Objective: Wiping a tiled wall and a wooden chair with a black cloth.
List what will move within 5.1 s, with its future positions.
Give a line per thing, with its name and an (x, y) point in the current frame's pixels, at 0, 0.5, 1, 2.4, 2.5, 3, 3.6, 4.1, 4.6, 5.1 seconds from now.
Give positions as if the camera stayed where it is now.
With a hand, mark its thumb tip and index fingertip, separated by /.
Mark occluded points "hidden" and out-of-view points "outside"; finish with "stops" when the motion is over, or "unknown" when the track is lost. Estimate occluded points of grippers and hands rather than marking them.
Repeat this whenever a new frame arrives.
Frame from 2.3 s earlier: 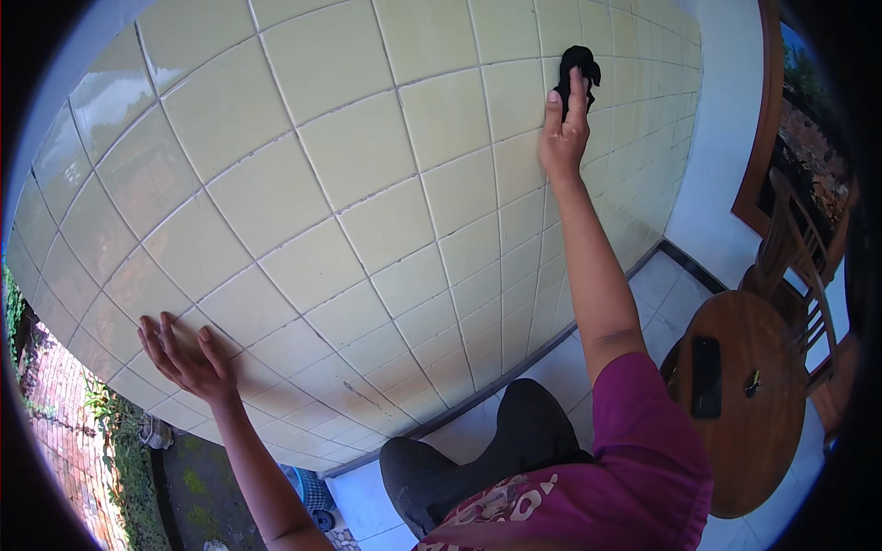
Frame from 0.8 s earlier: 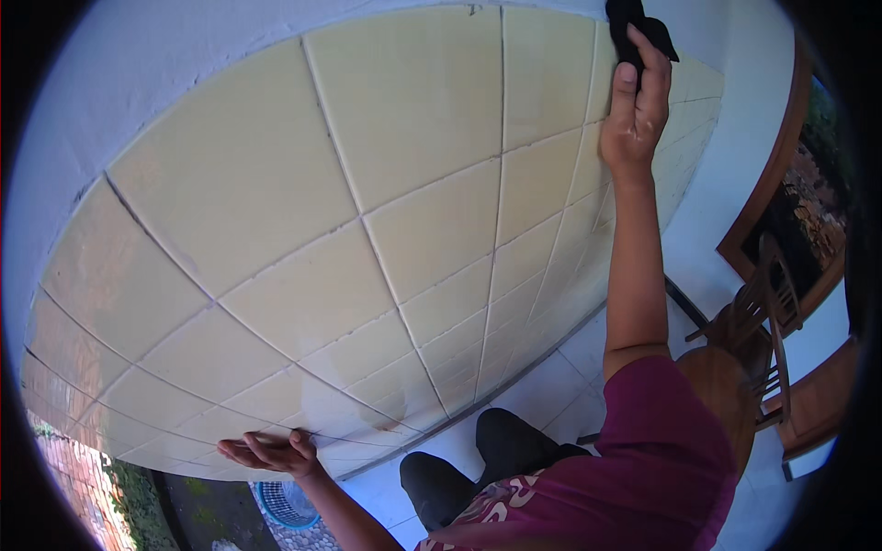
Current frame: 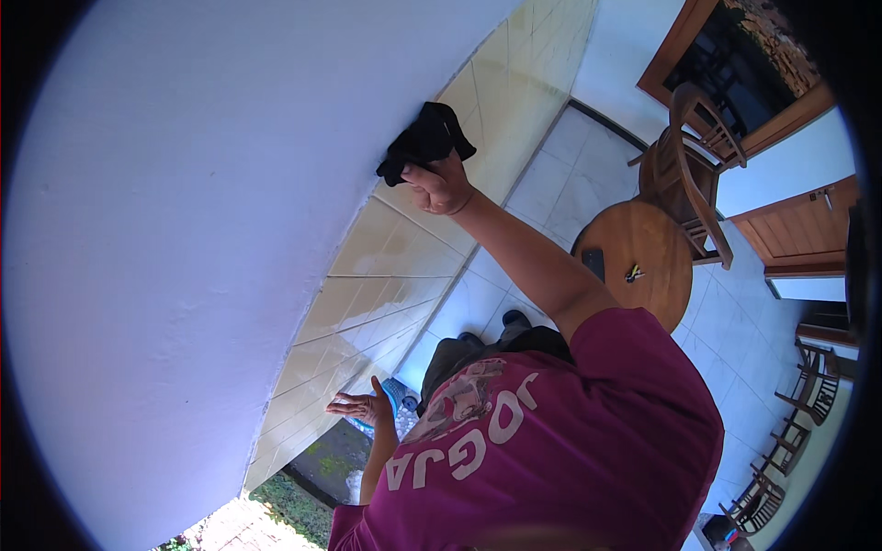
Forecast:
black cloth: (426, 139) (565, 298) (655, 371) (612, 357) (607, 355) (636, 334) (671, 283) (650, 261) (624, 357) (637, 365)
round wooden table: (633, 264) (633, 264) (633, 264) (584, 252) (577, 252) stops
left hand: (371, 376)/(333, 395) (453, 344)/(445, 337) (530, 281)/(515, 277) (516, 224)/(519, 227) (505, 222)/(510, 227) (490, 240)/(475, 239) (571, 354)/(556, 357) (637, 319)/(621, 313) (639, 383)/(627, 383) (611, 469)/(608, 472)
right hand: (406, 171)/(396, 168) (573, 300)/(569, 291) (657, 346)/(674, 349) (619, 333)/(623, 338) (613, 331)/(617, 337) (636, 315)/(639, 320) (661, 270)/(664, 273) (636, 303)/(628, 291) (628, 362)/(617, 355) (634, 380)/(623, 361)

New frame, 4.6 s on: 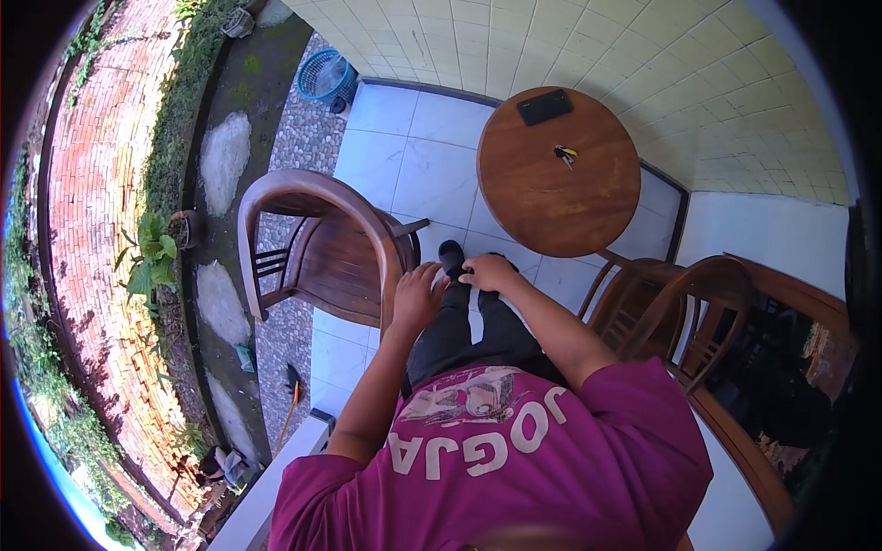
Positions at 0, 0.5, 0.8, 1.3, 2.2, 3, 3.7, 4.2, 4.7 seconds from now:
black cloth: (464, 273) (460, 292) (431, 316) hidden hidden hidden (391, 186) (379, 200) (341, 188)
wooden armchair with slatted back: (338, 255) (338, 255) (340, 261) (348, 255) (367, 160) (379, 127) (371, 120) stops
left hand: (446, 280)/(441, 267) (331, 308)/(326, 309) (268, 276)/(249, 276) (264, 261)/(266, 267) (265, 171)/(267, 180) (285, 146)/(285, 153) (376, 179)/(375, 175) (309, 166)/(313, 169) (306, 161)/(309, 165)
right hand: (461, 279)/(464, 265) (442, 290)/(458, 276) (403, 303)/(428, 289) (404, 303)/(433, 284) (438, 197)/(475, 193) (444, 142)/(477, 144) (410, 177)/(420, 163) (488, 196)/(490, 188) (374, 190)/(346, 186)

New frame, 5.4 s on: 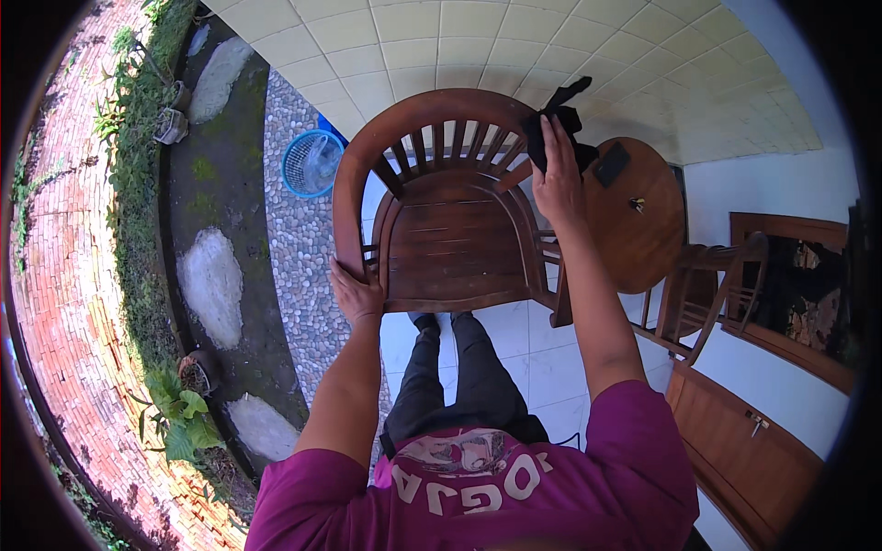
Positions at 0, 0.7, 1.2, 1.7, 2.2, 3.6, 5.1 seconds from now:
black cloth: (554, 131) (513, 116) (497, 97) (532, 111) (484, 105) (527, 112) (563, 202)
right hand: (534, 161)/(548, 123) (498, 139)/(492, 98) (489, 89)/(501, 94) (512, 102)/(518, 95) (454, 115)/(453, 88) (522, 114)/(533, 105) (553, 217)/(585, 185)

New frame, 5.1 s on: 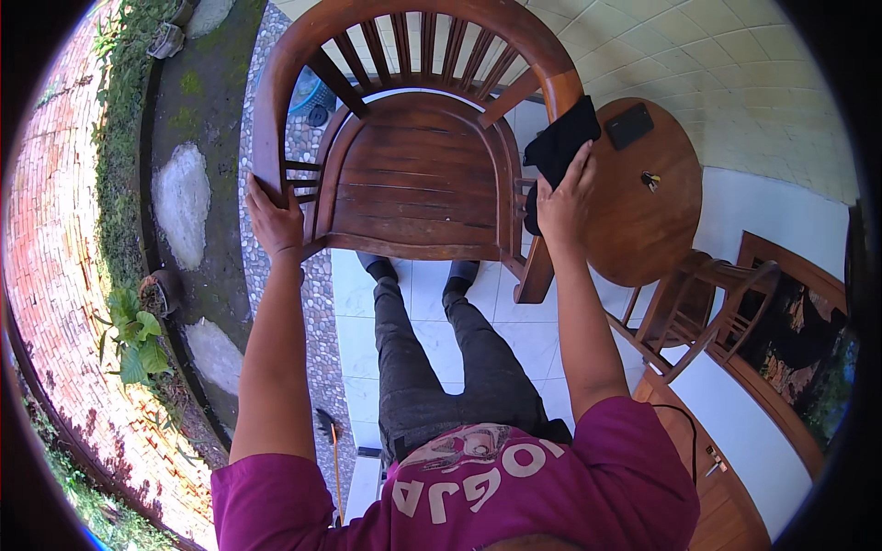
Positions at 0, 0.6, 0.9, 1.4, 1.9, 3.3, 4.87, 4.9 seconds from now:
black cloth: (558, 149) (552, 187) (555, 108) (560, 177) (538, 258) (555, 231) (282, 122) (285, 120)
right hand: (541, 166)/(591, 133) (539, 202)/(586, 173) (549, 108)/(591, 83) (552, 173)/(592, 154) (520, 269)/(564, 248) (560, 216)/(582, 213) (286, 172)/(255, 158) (287, 163)/(257, 149)

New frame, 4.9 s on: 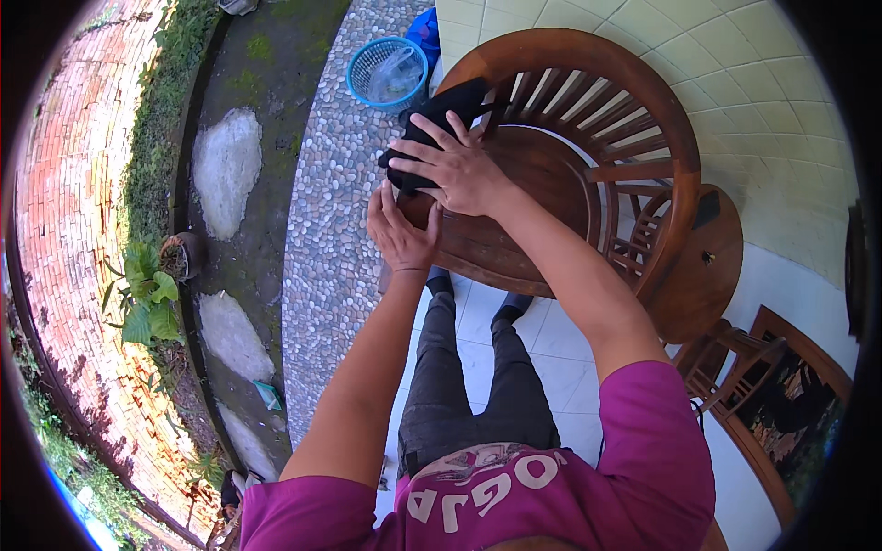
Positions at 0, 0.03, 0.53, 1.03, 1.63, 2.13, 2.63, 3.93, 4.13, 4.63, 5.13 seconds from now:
black cloth: (433, 127) (437, 126) (428, 166) (409, 259) (399, 260) (411, 177) (464, 133) (506, 86) (493, 115) (495, 116) (485, 106)
left hand: (435, 203)/(383, 182) (434, 204)/(381, 182) (387, 242)/(344, 219) (351, 169)/(343, 145) (369, 167)/(384, 167) (365, 228)/(368, 215) (394, 237)/(374, 219) (389, 240)/(377, 235) (383, 239)/(376, 238) stops
right hand: (424, 181)/(392, 156) (427, 172)/(398, 146) (395, 219)/(392, 203) (406, 283)/(379, 258) (414, 284)/(392, 257) (402, 216)/(396, 181) (466, 147)/(467, 128) (498, 115)/(505, 91) (489, 125)/(491, 96) (492, 125)/(496, 100) (484, 125)/(468, 109)

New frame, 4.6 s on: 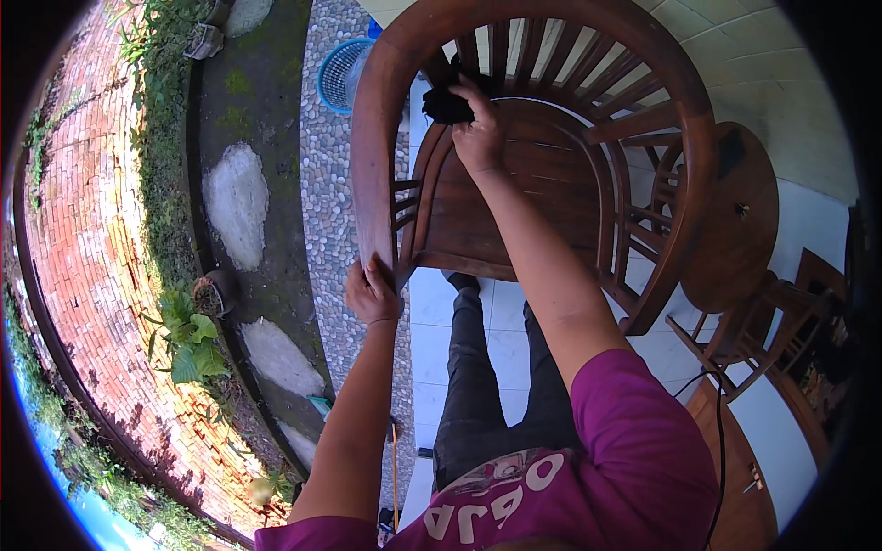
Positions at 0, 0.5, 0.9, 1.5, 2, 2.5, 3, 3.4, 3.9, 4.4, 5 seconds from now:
black cloth: (452, 99) (437, 92) (437, 94) (475, 105) (473, 83) (486, 62) (479, 53) (474, 62) (471, 87) (461, 117) (488, 112)
right hand: (453, 110)/(446, 82) (443, 113)/(417, 102) (438, 116)/(437, 110) (473, 107)/(476, 87) (466, 94)/(477, 81) (489, 70)/(502, 54) (486, 59)/(497, 50) (461, 76)/(480, 55) (462, 108)/(478, 81) (456, 122)/(463, 103) (479, 104)/(490, 86)

